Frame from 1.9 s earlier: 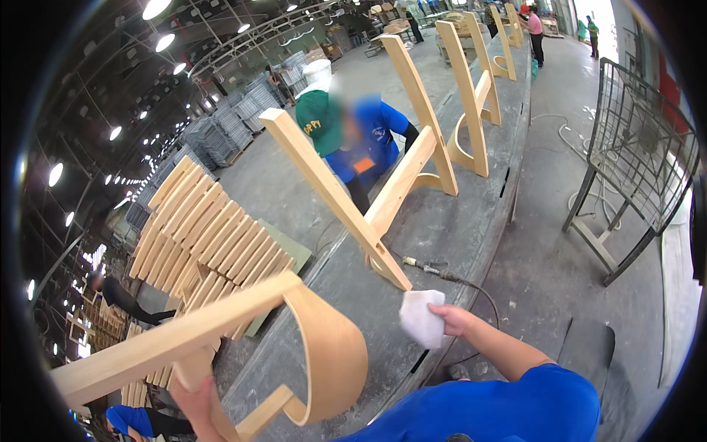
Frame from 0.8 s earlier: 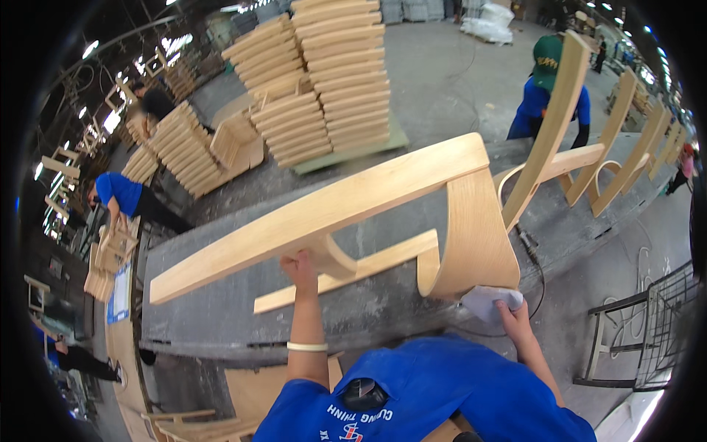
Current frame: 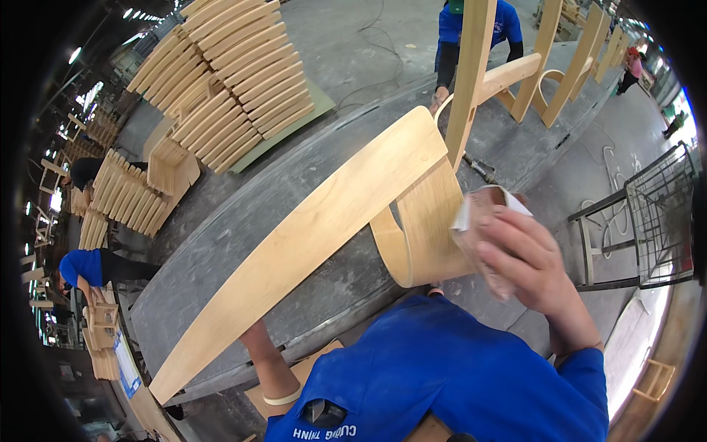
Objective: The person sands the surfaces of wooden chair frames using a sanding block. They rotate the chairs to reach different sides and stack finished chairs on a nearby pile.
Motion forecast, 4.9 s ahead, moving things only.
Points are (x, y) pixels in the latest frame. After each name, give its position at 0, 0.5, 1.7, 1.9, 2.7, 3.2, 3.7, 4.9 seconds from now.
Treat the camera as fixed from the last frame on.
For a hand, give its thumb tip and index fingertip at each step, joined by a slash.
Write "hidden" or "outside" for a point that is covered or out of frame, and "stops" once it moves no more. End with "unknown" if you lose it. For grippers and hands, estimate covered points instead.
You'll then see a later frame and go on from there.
wooden chair frame with curved backrest: (337, 227) (319, 224) (309, 209) (310, 212) (293, 224) (292, 251) (291, 234) (311, 230)
folded white and brown sandpaper pad: (489, 232) (448, 204) (432, 226) (410, 175) (403, 227) (273, 260) (415, 122) (387, 174)
left hand: (241, 297)/(229, 289) (237, 287)/(229, 280) (225, 273)/(215, 265) (223, 272)/(214, 263) (227, 279)/(215, 271) (243, 290)/(221, 284) (229, 278)/(215, 271) (388, 271)/(370, 248)
right hand: (496, 267)/(483, 246) (439, 242)/(419, 211) (415, 231)/(396, 211) (397, 223)/(380, 199) (386, 257)/(364, 235) (282, 294)/(236, 290) (430, 151)/(389, 127) (387, 196)/(376, 189)

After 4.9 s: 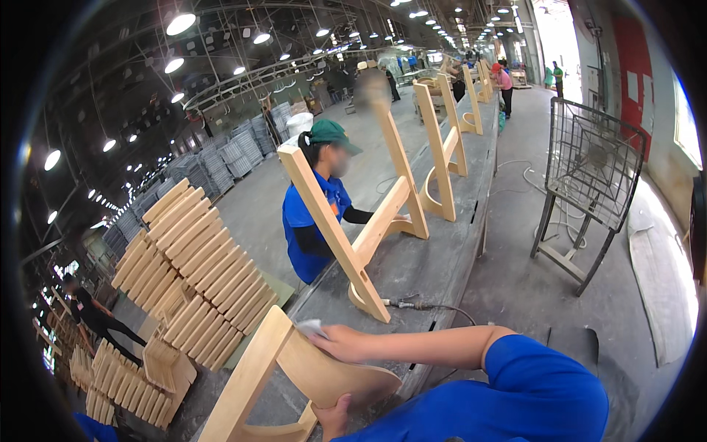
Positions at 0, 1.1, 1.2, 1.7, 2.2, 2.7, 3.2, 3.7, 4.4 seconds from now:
wooden chair frame with curved backrest: (282, 381) (282, 385) (281, 386) (278, 385) (275, 384) (267, 402) (263, 403) (262, 402) outside
folded white and brown sandpaper pad: (310, 329) (304, 326) (310, 333) (337, 355) (354, 285) (377, 334) (364, 377) (416, 379) (411, 360)
left hand: (349, 392)/(331, 382) (354, 397)/(335, 385) (354, 397)/(334, 385) (346, 394)/(327, 383) (334, 396)/(317, 386) (340, 401)/(326, 392) (344, 400)/(330, 393) (315, 398)/(301, 394) (176, 426)/(194, 422)
right hand: (312, 343)/(311, 341) (309, 342)/(300, 328) (311, 345)/(300, 329) (337, 363)/(320, 350) (368, 300)/(338, 281) (385, 346)/(360, 328) (357, 386)/(330, 366) (421, 382)/(407, 374) (413, 358)/(408, 355)

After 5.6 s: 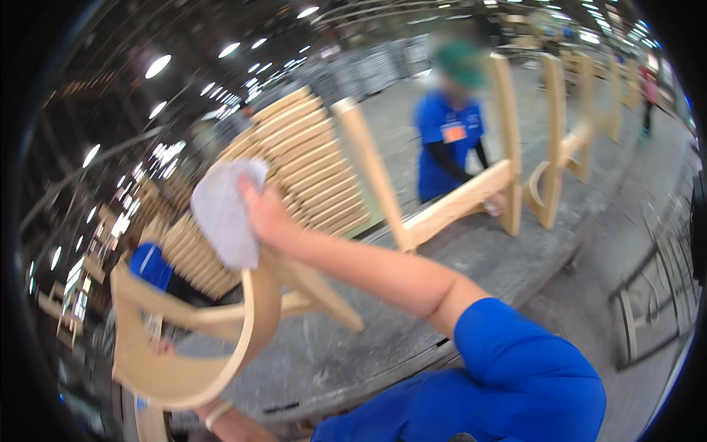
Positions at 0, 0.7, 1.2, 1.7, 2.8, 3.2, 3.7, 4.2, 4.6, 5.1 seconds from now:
wooden chair frame with curved backrest: (221, 326) (206, 342) (190, 351) (188, 348) (202, 369) (204, 375) (188, 370) (178, 366) (169, 367) (157, 351)
folded white and brown sandpaper pad: (229, 210) (254, 110) (247, 281) (226, 204) (247, 247) (238, 282) (242, 334) (228, 285) (220, 327) (186, 363)
left hand: (124, 336)/(133, 334) (243, 386)/(211, 391) (251, 379)/(221, 380) (246, 376)/(220, 376) (261, 440)/(244, 438) outside (239, 407)/(220, 403) (228, 390)/(208, 386) (196, 377)/(161, 375) (183, 365)/(143, 358)
right hand: (244, 179)/(238, 190) (262, 144)/(246, 126) (253, 282)/(220, 274) (249, 232)/(226, 227) (268, 266)/(246, 256) (260, 311)/(239, 298) (255, 344)/(232, 336) (249, 319)/(229, 308) (241, 344)/(211, 337) (211, 378)/(184, 362)

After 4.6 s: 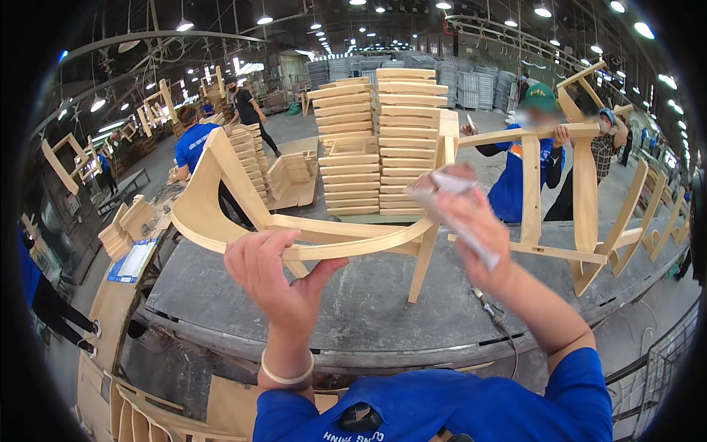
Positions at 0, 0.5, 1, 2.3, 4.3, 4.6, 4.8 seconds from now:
wooden chair frame with curved backrest: (320, 227) (301, 200) (310, 200) (363, 188) hidden (454, 164) (466, 160)
folded white and brown sandpaper pad: (451, 207) (345, 233) (305, 174) (522, 244) (527, 320) stops
left hand: (352, 256)/(297, 233) (337, 234)/(254, 201) (295, 189)/(235, 151) (253, 173)/(239, 167) unknown
right hand: (453, 236)/(435, 211) (373, 265)/(349, 230) (320, 207)/(299, 172) (528, 240)/(524, 245) (531, 311)/(527, 321) stops

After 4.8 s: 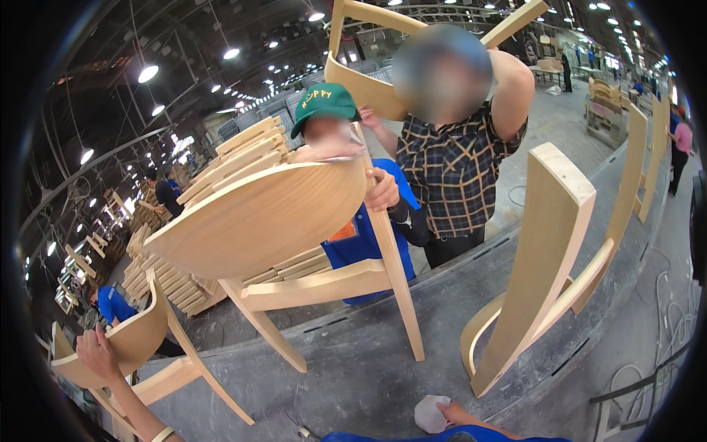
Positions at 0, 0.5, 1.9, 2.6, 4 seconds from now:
folded white and brown sandpaper pad: (432, 413) (434, 415) (444, 404) (452, 402) (438, 419)
left hand: (94, 325)/(96, 335) (101, 318)/(102, 332) (86, 325)/(87, 336) (94, 325)/(97, 337) (87, 352)/(89, 359)
right hand: (435, 404)/(437, 405) (436, 404)/(438, 405) (448, 394)/(455, 396) (456, 390)/(462, 386) (440, 409)/(438, 406)

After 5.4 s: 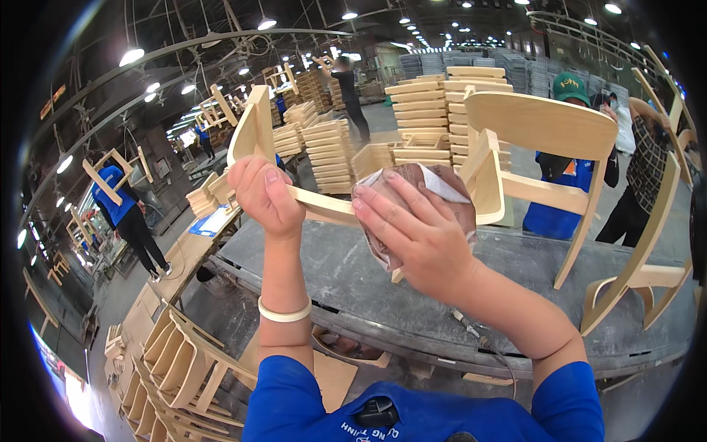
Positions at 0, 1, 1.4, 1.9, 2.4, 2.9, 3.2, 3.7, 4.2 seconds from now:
wooden chair frame with curved backrest: (348, 204) (326, 203) (315, 191) (310, 184) (298, 157) (314, 134) (311, 129) stops
folded white and brown sandpaper pad: (414, 212) (444, 203) (407, 171) (438, 156) (393, 119) (349, 88) stops
left hand: (277, 174)/(281, 187) (254, 133)/(267, 147) (268, 115)/(281, 133) (233, 122)/(261, 104) (281, 101)/(266, 117) (291, 84)/(281, 98) stops
right hand: (402, 240)/(380, 209) (423, 204)/(398, 165) (393, 177)/(364, 140) (434, 166)/(413, 135) (371, 132)/(358, 115) (340, 107)/(325, 88) (344, 100)/(330, 86) stops

